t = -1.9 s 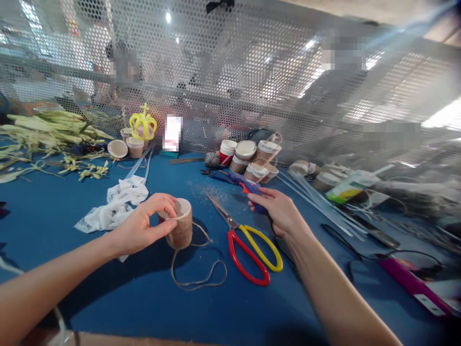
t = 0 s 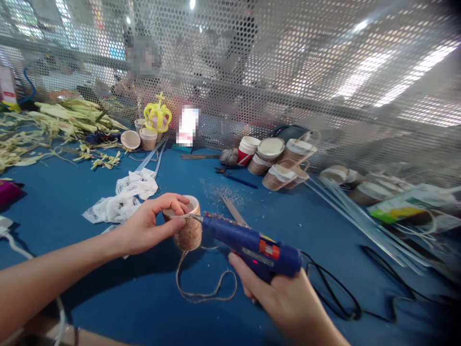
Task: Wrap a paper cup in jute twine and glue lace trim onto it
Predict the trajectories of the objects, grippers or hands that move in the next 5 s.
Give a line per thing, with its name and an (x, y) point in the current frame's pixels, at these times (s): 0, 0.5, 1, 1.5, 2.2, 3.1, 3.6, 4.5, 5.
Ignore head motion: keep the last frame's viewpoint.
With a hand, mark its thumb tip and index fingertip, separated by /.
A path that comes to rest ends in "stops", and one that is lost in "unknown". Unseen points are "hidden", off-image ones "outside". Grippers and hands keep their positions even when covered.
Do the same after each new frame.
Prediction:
blue hot glue gun: (254, 248) (255, 245) (255, 246) (255, 241) (257, 236) (249, 252) (255, 243) (255, 238) (282, 196)
right hand: (230, 256)/(225, 246) (232, 254)/(229, 248) (228, 250)/(228, 249) (234, 249)/(247, 271) (238, 246)/(246, 269) (229, 261)/(226, 260) (235, 252)/(242, 269) (235, 245)/(243, 265) (267, 200)/(273, 210)

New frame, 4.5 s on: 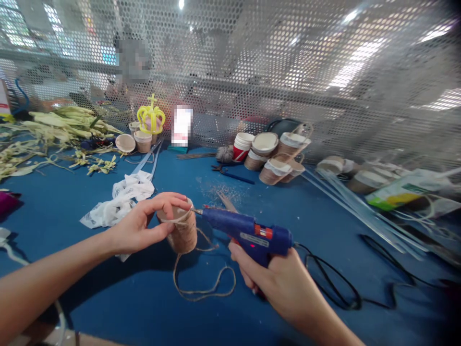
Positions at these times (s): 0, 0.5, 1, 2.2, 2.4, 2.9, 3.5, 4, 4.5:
twine-wrapped paper cup: (182, 229) (181, 229) (180, 229) (187, 258) (188, 259) (185, 260) (181, 273) (192, 251) (188, 257)
blue hot glue gun: (248, 234) (276, 190) (254, 198) (264, 207) stops
jute twine strand: (202, 293) (200, 297) (197, 300) (210, 293) (210, 294) (209, 292) (212, 295) (203, 295) (199, 300)
left hand: (174, 221)/(169, 227) (173, 221)/(167, 226) (173, 223)/(169, 225) (177, 244)/(169, 248) (179, 244)/(170, 249) (178, 243)/(169, 247) (175, 249)/(167, 251) (181, 245)/(186, 232) (191, 241)/(185, 244)
right hand: (230, 241)/(238, 261) (261, 195)/(268, 205) (249, 201)/(254, 209) (211, 230)/(212, 236) (214, 229)/(216, 236) (213, 230)/(215, 237) (207, 241)/(203, 246) (208, 234)/(208, 242) (204, 236)/(205, 244)

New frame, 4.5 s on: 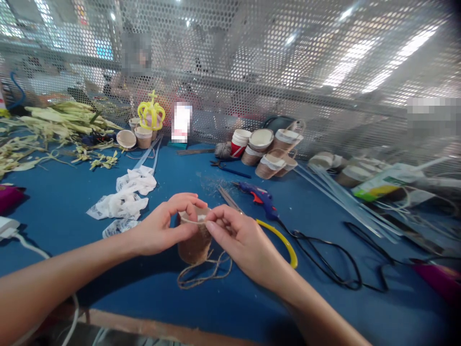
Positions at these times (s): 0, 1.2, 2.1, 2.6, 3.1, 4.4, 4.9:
twine-wrapped paper cup: (194, 240) (194, 240) (195, 223) (191, 209) (190, 209) (187, 207) (187, 207)
blue hot glue gun: (260, 196) (260, 196) (260, 196) (261, 196) (264, 175) (240, 222) (239, 223)
left hand: (196, 226)/(191, 229) (194, 234)/(190, 233) (192, 214)/(188, 217) (184, 205)/(179, 209) (182, 206)/(178, 209) (181, 202)/(178, 207) (181, 201)/(177, 208)
right hand: (208, 222)/(208, 229) (207, 225)/(206, 232) (209, 227)/(206, 215) (262, 193)/(262, 199) (261, 190)/(263, 190) (226, 226)/(225, 231) (228, 223)/(224, 231)

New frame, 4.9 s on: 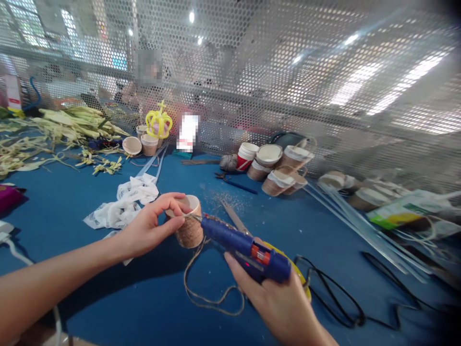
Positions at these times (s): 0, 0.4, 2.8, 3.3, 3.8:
blue hot glue gun: (247, 251) (245, 253) (255, 239) (255, 243) (254, 239)
right hand: (234, 248)/(228, 257) (233, 257)/(225, 259) (240, 242)/(234, 248) stops

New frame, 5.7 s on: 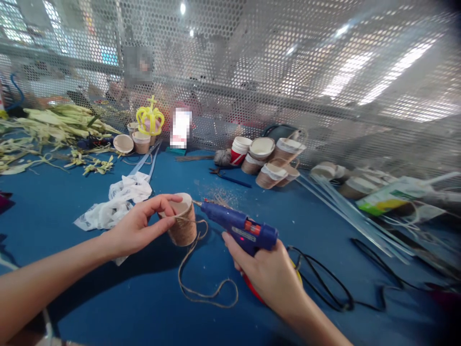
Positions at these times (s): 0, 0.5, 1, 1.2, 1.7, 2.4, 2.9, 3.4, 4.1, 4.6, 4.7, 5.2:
twine-wrapped paper cup: (182, 221) (180, 219) (177, 221) (178, 223) (182, 244) (182, 246) (180, 260) (179, 252) (175, 252) (173, 255) (173, 256) (173, 251)
blue hot glue gun: hidden (266, 188) (249, 198) (254, 207) stops
jute twine strand: (202, 296) (202, 300) (199, 301) (200, 299) (212, 301) (215, 301) (216, 305) (210, 304) stops
left hand: (174, 216)/(168, 222) (171, 215)/(167, 221) (171, 216)/(166, 221) (170, 218)/(168, 223) (175, 237)/(169, 242) (176, 239)/(168, 244) (176, 242)/(167, 245) (175, 239)/(175, 235) (169, 240)/(169, 237) (168, 240)/(170, 240) (170, 245)/(173, 241) (159, 194)/(158, 214)

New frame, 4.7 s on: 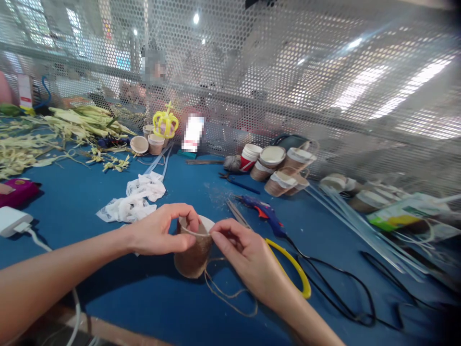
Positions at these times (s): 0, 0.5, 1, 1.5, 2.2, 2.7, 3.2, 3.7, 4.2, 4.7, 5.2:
twine-wrapped paper cup: (193, 250) (192, 246) (192, 251) (192, 251) (192, 217) (193, 217) (198, 224) stops
blue hot glue gun: (265, 211) (265, 211) (265, 211) (265, 211) (265, 211) (265, 211) (262, 223) (258, 236) (255, 242) (258, 238) (258, 236)
jute twine strand: (225, 297) (225, 296) (226, 296) (227, 297) (199, 251) (219, 313) (218, 304) stops
left hand: (190, 240)/(193, 236) (183, 193)/(180, 211) (203, 242)/(193, 243) (201, 244)/(190, 241) (189, 211)/(187, 217) (188, 215)/(186, 221) stops
right hand: (214, 232)/(211, 241) (212, 230)/(209, 240) (213, 232)/(204, 236) (210, 236)/(206, 247) (199, 295)/(184, 274) (282, 213)/(275, 225) unknown

